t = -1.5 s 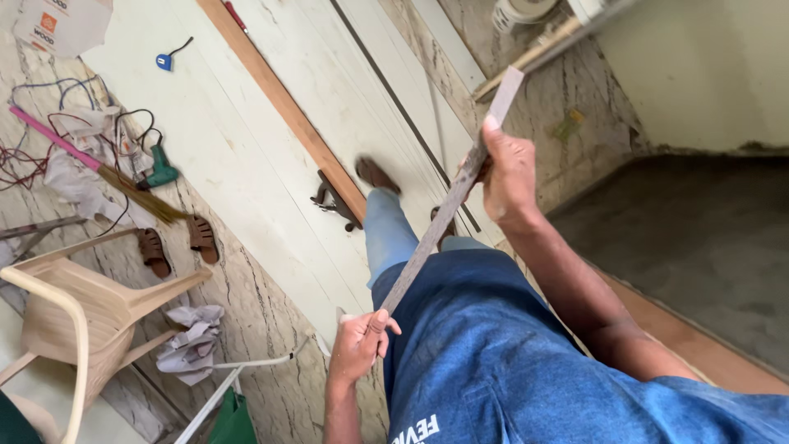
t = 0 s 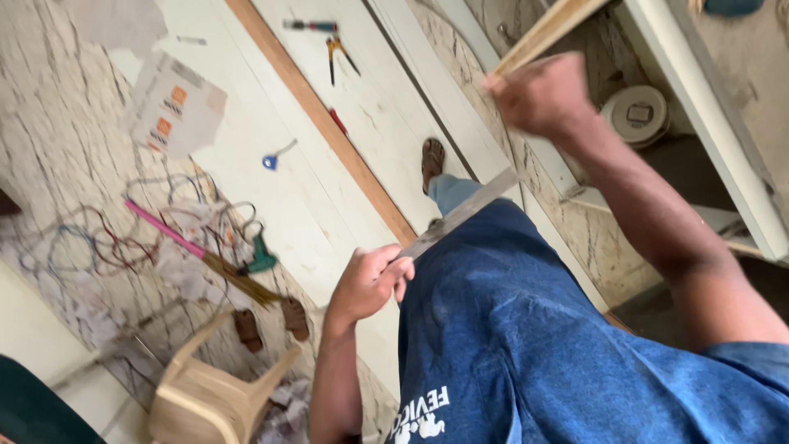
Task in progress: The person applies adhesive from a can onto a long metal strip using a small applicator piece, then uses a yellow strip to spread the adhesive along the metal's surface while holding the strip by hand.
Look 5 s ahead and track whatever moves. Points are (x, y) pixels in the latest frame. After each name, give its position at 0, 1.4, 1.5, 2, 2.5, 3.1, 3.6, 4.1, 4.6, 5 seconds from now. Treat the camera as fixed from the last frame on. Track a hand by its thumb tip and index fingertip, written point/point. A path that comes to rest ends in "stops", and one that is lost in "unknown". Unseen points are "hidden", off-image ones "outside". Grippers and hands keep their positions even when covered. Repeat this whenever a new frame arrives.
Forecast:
long thin gray strip: (432, 234) (475, 175) (497, 171) (499, 160) (565, 90) outside outside outside outside outside
left hand: (410, 257)/(406, 277) (303, 97)/(282, 124) (284, 67)/(259, 97) outside (532, 89)/(506, 114) outside outside outside outside outside
right hand: (494, 84)/(520, 108) (722, 204)/(703, 214) (712, 215)/(692, 227) (703, 221)/(676, 239) (643, 39)/(646, 61) outside outside outside outside outside

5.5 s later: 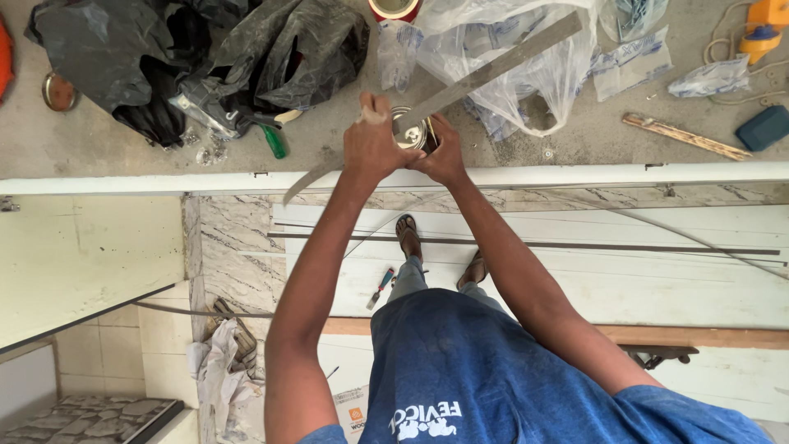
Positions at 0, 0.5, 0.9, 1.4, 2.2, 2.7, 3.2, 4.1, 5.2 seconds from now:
long thin gray strip: (438, 101) (437, 107) (441, 111) (332, 100) (310, 145) (191, 214) (247, 161) (303, 209) (316, 221)
small yellow-tipped white applicator: (432, 132) (434, 133) (427, 139) (425, 129) (427, 132) (426, 131) (424, 131) (457, 125) (405, 127)
red adhesive can: (412, 132) (414, 135) (408, 136) (398, 135) (399, 133) (402, 134) (399, 135) (392, 133) (392, 133)
round metal can lid: (409, 130) (409, 132) (401, 132) (364, 144) (351, 144) (271, 202) (316, 174) (327, 147) (327, 147)
left hand: (421, 158)/(385, 109) (418, 158)/(393, 102) (421, 152)/(390, 113) (356, 133)/(339, 118) (335, 135)/(339, 145) (252, 212)/(259, 203) (302, 181)/(313, 182) (297, 227)/(313, 233) (316, 248)/(322, 256)
right hand: (398, 159)/(408, 119) (395, 163)/(409, 115) (396, 161)/(407, 122) (393, 161)/(404, 112) (397, 160)/(408, 114) (399, 160)/(411, 113) (396, 160)/(407, 114) (485, 131)/(476, 140) (446, 113)/(451, 117)

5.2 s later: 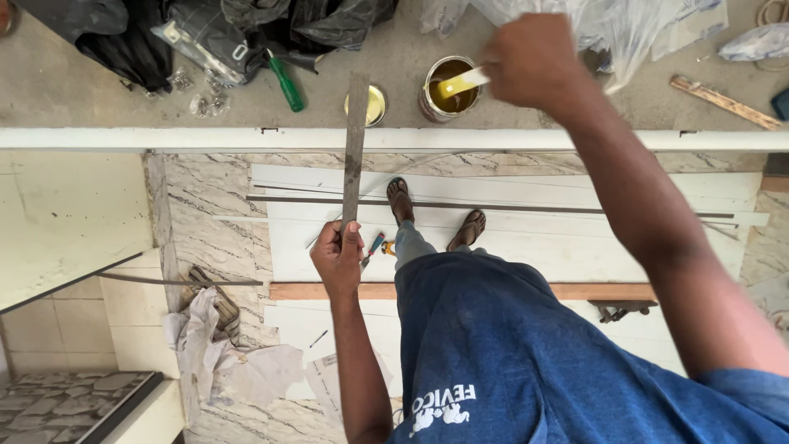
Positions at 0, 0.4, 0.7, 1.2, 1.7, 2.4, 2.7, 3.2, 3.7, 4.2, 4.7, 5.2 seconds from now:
long thin gray strip: (351, 191) (361, 182) (367, 183) (382, 187) (425, 178) (469, 190) (477, 190) (488, 190) (495, 187) (501, 191) (502, 188) (513, 194)
small yellow-tipped white applicator: (465, 83) (487, 94) (480, 92) (488, 101) (549, 111) (570, 112) (577, 115) (586, 112) (569, 158) (602, 125) (644, 99) (622, 88)
left hand: (354, 221)/(358, 230) (362, 213)/(366, 220) (368, 211)/(371, 218) (384, 208)/(389, 218) (417, 198)/(424, 200) (461, 208)/(466, 208) (468, 210)/(473, 210) (479, 211)/(484, 209) (484, 210)/(489, 207) (490, 213)/(495, 210) (490, 213)/(496, 209) (498, 219)/(504, 213)
right hand: (502, 69)/(507, 73) (496, 109)/(499, 88) (495, 99)/(487, 91) (493, 100)/(485, 119) (554, 124)/(536, 116) (575, 128)/(574, 100) (583, 132)/(583, 104) (594, 134)/(595, 108) (582, 174)/(581, 153) (612, 140)/(619, 120) (655, 122)/(666, 100) (635, 103)/(635, 87)

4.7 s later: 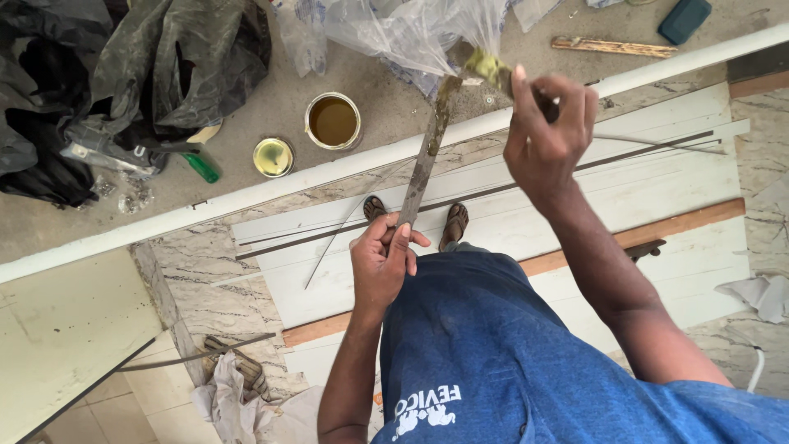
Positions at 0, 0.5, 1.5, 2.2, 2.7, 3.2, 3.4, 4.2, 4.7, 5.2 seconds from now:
long thin gray strip: (413, 197) (423, 200) (432, 199) (438, 197) (439, 188) (449, 184) (449, 174) (457, 166) (467, 160) (470, 157)
small yellow-tipped white applicator: (503, 79) (487, 73) (492, 108) (475, 140) (474, 175) (478, 139) (465, 190) (493, 164) (482, 188) (480, 175)
left hand: (408, 224)/(416, 217) (415, 228)/(423, 220) (424, 224)/(431, 214) (432, 218)/(438, 204) (431, 213)/(441, 206) (443, 210)/(454, 211) (443, 205)/(454, 204) (451, 207)/(462, 201) (452, 203)/(461, 203) (456, 200)/(466, 198)
right hand: (522, 96)/(520, 74) (503, 82)/(496, 69) (516, 133)/(502, 112) (508, 154)/(480, 138) (501, 190)/(482, 172) (507, 153)/(486, 147) (498, 200)/(477, 190) (514, 181)/(500, 165) (504, 198)/(490, 185) (506, 195)/(487, 178)

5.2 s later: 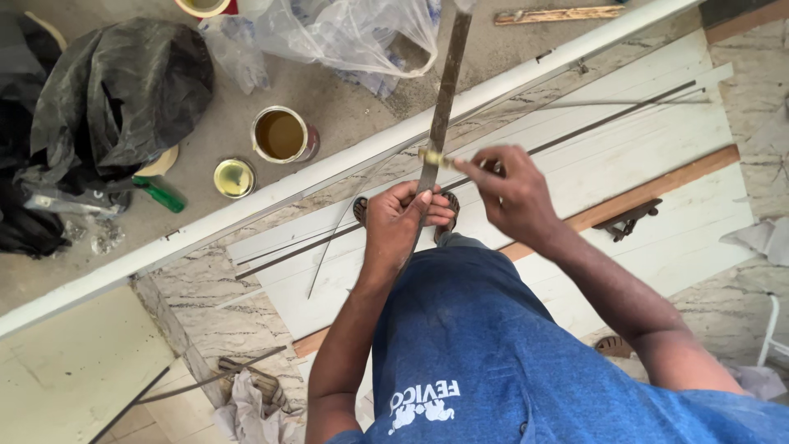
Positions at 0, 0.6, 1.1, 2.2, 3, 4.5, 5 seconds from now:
long thin gray strip: (435, 146) (444, 151) (459, 141) (459, 125) (460, 130) (482, 115) (466, 114)
small yellow-tipped white applicator: (449, 162) (450, 139) (456, 179) (483, 139) (470, 127) (467, 168) (460, 177)
left hand: (428, 191)/(439, 187) (437, 191)/(447, 192) (444, 181)/(451, 188) (432, 190)/(444, 189) (435, 193)/(449, 189) (456, 174)/(458, 186) (440, 175)/(443, 187)
right hand: (478, 177)/(456, 163) (482, 152)/(457, 138) (473, 195)/(460, 180) (495, 165)/(488, 141) (499, 151)/(482, 131) (476, 182)/(464, 166) (468, 188)/(456, 171)

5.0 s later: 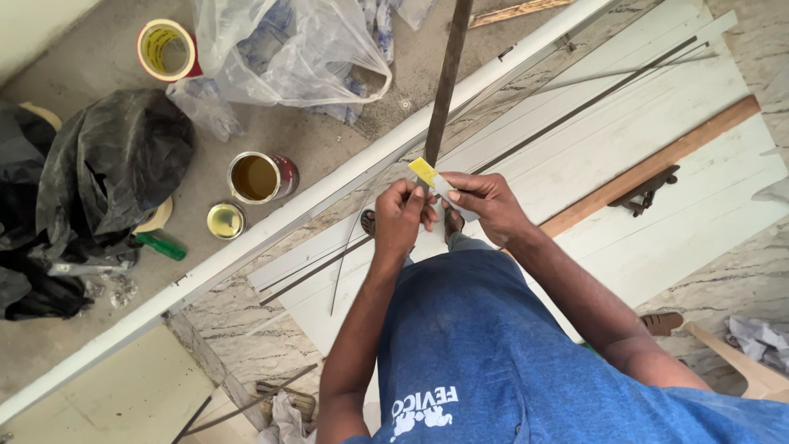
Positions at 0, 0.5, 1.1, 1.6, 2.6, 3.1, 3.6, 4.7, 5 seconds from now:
long thin gray strip: (438, 123) (441, 124) (422, 121) (423, 127) (433, 128) (437, 127) (437, 121) (439, 118) (458, 116)
small yellow-tipped white applicator: (440, 186) (441, 159) (443, 157) (442, 176) (461, 169) (449, 158) (436, 159) (439, 169) (454, 189)
left hand: (421, 186)/(428, 197) (419, 196)/(430, 205) (407, 197)/(421, 203) (408, 197)/(422, 201) (415, 196)/(429, 200) (419, 196)/(433, 199) (423, 198)/(436, 201) stops
right hand: (450, 195)/(436, 180) (451, 179)/(441, 161) (471, 173)/(448, 155) (457, 182)/(447, 177) (484, 180)/(470, 166) (476, 173)/(455, 159) (468, 168)/(439, 156) (471, 186)/(448, 171) (470, 203)/(456, 186)

